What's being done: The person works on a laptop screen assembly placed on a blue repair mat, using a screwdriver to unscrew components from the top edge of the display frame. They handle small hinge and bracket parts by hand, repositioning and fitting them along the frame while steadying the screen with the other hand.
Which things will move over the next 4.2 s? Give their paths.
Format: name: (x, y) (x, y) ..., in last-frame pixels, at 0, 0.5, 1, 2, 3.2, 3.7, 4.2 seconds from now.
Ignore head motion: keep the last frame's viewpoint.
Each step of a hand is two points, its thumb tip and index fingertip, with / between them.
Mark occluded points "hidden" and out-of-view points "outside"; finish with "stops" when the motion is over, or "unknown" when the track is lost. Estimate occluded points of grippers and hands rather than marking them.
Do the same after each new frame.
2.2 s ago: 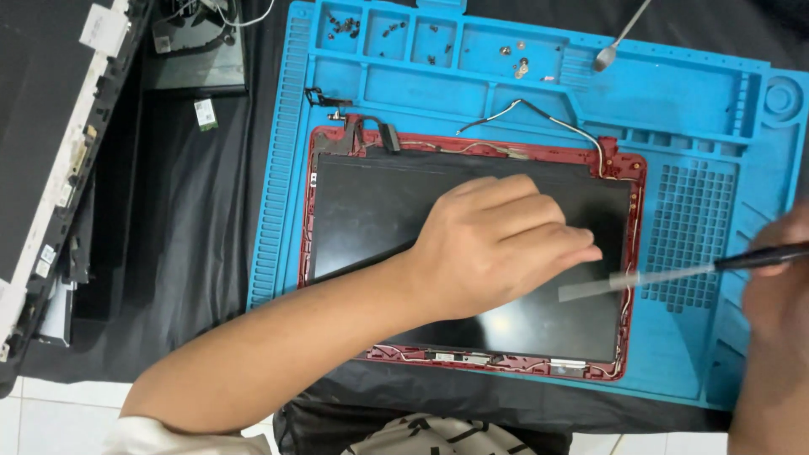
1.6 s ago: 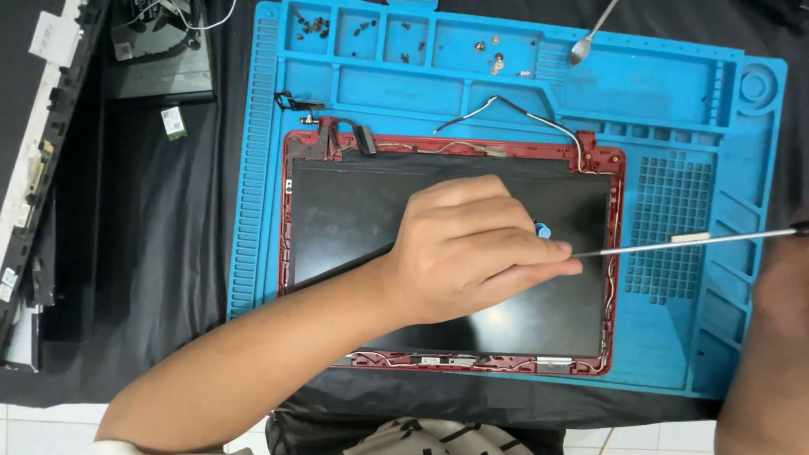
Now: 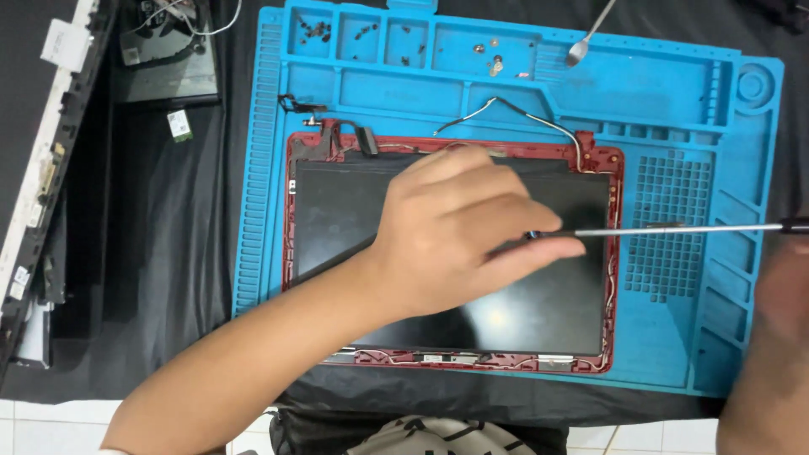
black-handled screwdriver: (758, 227) (649, 195) (412, 124) (317, 130) (270, 156) (277, 144) (377, 128)
left hand: (570, 251)/(546, 224) (476, 306)/(492, 223) (492, 300)/(495, 231) (497, 301)/(498, 232) (493, 302)/(496, 232) (494, 305)/(496, 234) (492, 302)/(500, 229)

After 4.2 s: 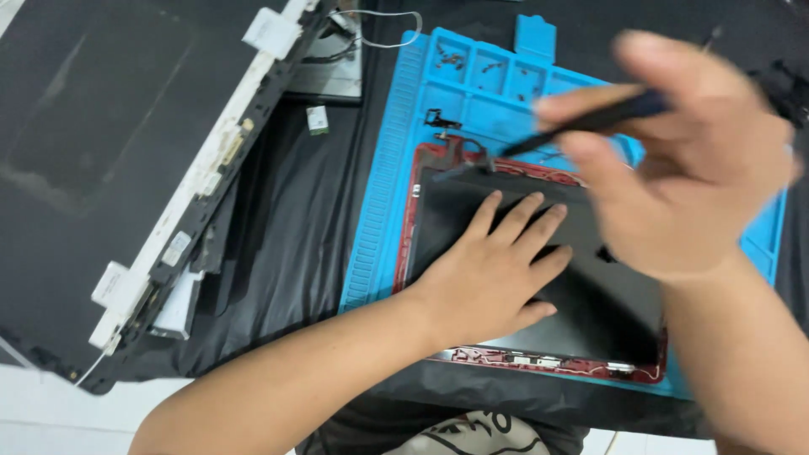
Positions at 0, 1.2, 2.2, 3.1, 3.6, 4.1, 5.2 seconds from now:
black-handled screwdriver: (531, 143) outside outside hidden hidden hidden hidden
black metal laptop hinge: hidden outside hidden (722, 259) (704, 262) (710, 266) (758, 292)
left hand: (548, 316)/(563, 251) outside outside (724, 228)/(742, 224) (709, 231)/(726, 224) (711, 263)/(737, 247) (732, 291)/(746, 277)
right hand: (596, 148)/(647, 81) outside (792, 352)/outside (723, 288)/(700, 234) (709, 285)/(674, 240) (687, 293)/(684, 257) (718, 327)/(733, 294)

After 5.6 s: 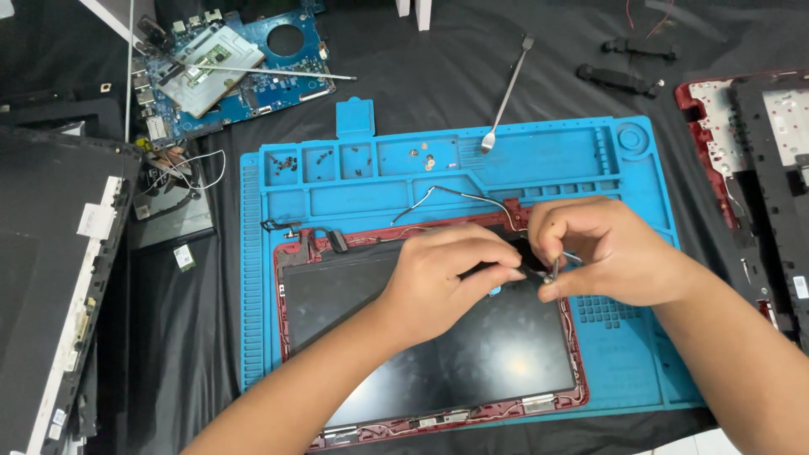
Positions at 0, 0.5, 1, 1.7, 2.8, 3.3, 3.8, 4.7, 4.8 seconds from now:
black metal laptop hinge: (544, 272) (521, 242) (532, 208) stops
left hand: (513, 272)/(510, 259) (504, 278)/(512, 262) (523, 286)/(522, 252) (518, 291)/(501, 219) (522, 284)/(503, 206) (516, 282)/(504, 209) (514, 289)/(518, 223) (516, 298)/(518, 224) (514, 295)/(516, 225)
right hand: (545, 306)/(563, 270) (553, 247)/(524, 209) (544, 209)/(544, 199) (539, 201)/(540, 193) (538, 199)/(542, 190) (541, 199)/(545, 192) (543, 201)/(546, 192) (532, 212)/(541, 192) (531, 216)/(541, 194)

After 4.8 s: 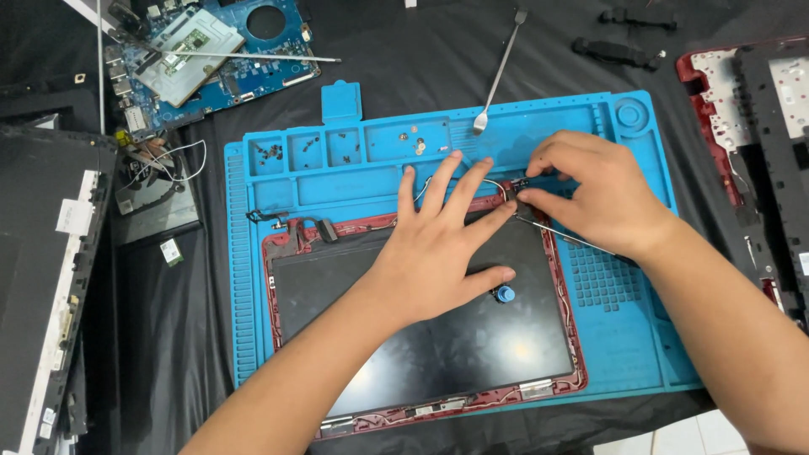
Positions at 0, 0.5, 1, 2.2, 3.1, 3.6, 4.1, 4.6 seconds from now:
left hand: (508, 278)/(510, 205) (512, 273)/(508, 202) (513, 273)/(508, 209) (520, 283)/(512, 208) (520, 280)/(512, 205) (506, 272)/(517, 213) (494, 281)/(506, 224) (485, 252)/(497, 201)
right hand: (525, 195)/(536, 172) (523, 192)/(537, 172) (518, 192)/(538, 173) (538, 213)/(567, 189) (533, 204)/(558, 187) (534, 203)/(568, 186) (527, 212)/(532, 172) (517, 213)/(505, 176)

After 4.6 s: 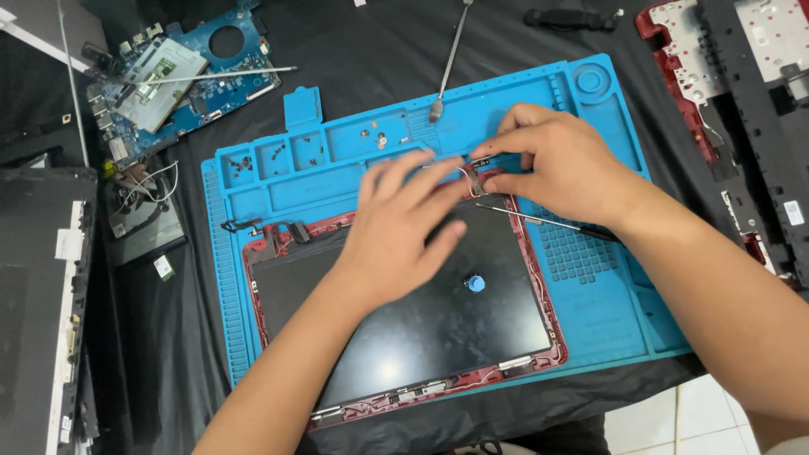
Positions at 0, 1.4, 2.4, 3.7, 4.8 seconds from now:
left hand: (458, 232)/(464, 182) (445, 170)/(438, 158) (456, 175)/(450, 169) (456, 187)/(458, 168) (461, 181)/(450, 166)
right hand: (489, 191)/(473, 156) (489, 194)/(476, 158) (490, 195)/(476, 159) (489, 195)/(477, 159) (487, 195)/(493, 153)

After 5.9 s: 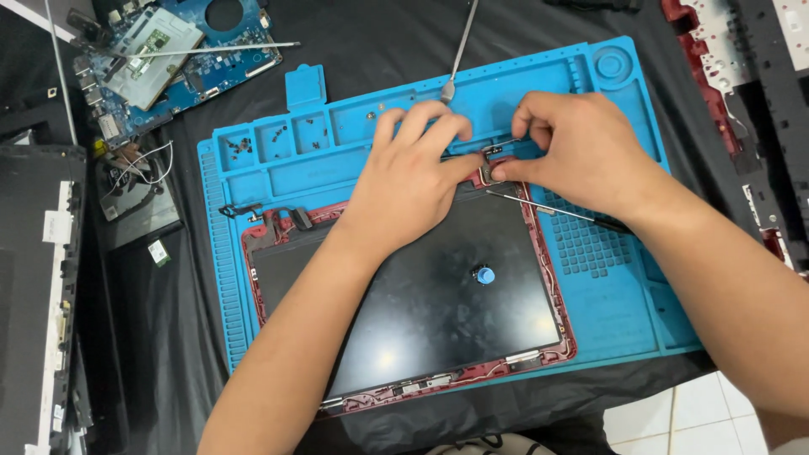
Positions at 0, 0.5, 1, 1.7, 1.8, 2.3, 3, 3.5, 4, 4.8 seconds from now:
black-handled screwdriver: (592, 221) (592, 221) (592, 221) (592, 221) (592, 221) (592, 221) (620, 228) (625, 230) (626, 222) (637, 238)
black metal laptop hinge: (493, 158) (499, 152) (493, 155) (483, 157) (485, 155) (491, 153) (502, 152) (498, 147) (479, 151) (474, 160)
left hand: (458, 178)/(472, 166) (465, 208)/(486, 169) (470, 216)/(506, 170) (473, 228)/(484, 180) (474, 227)/(487, 178) (483, 225)/(499, 182) (411, 156)/(421, 131) (479, 202)/(495, 171) (478, 190)/(483, 177) (466, 302)/(477, 258)
right hand: (500, 179)/(526, 138) (498, 179)/(538, 154) (524, 146)/(561, 135) (671, 35)/(678, 31) (681, 38)/(680, 28) (674, 217)/(688, 179) (668, 250)/(674, 236) (677, 238)/(682, 232) (675, 230)/(681, 226) (685, 249)/(686, 236)

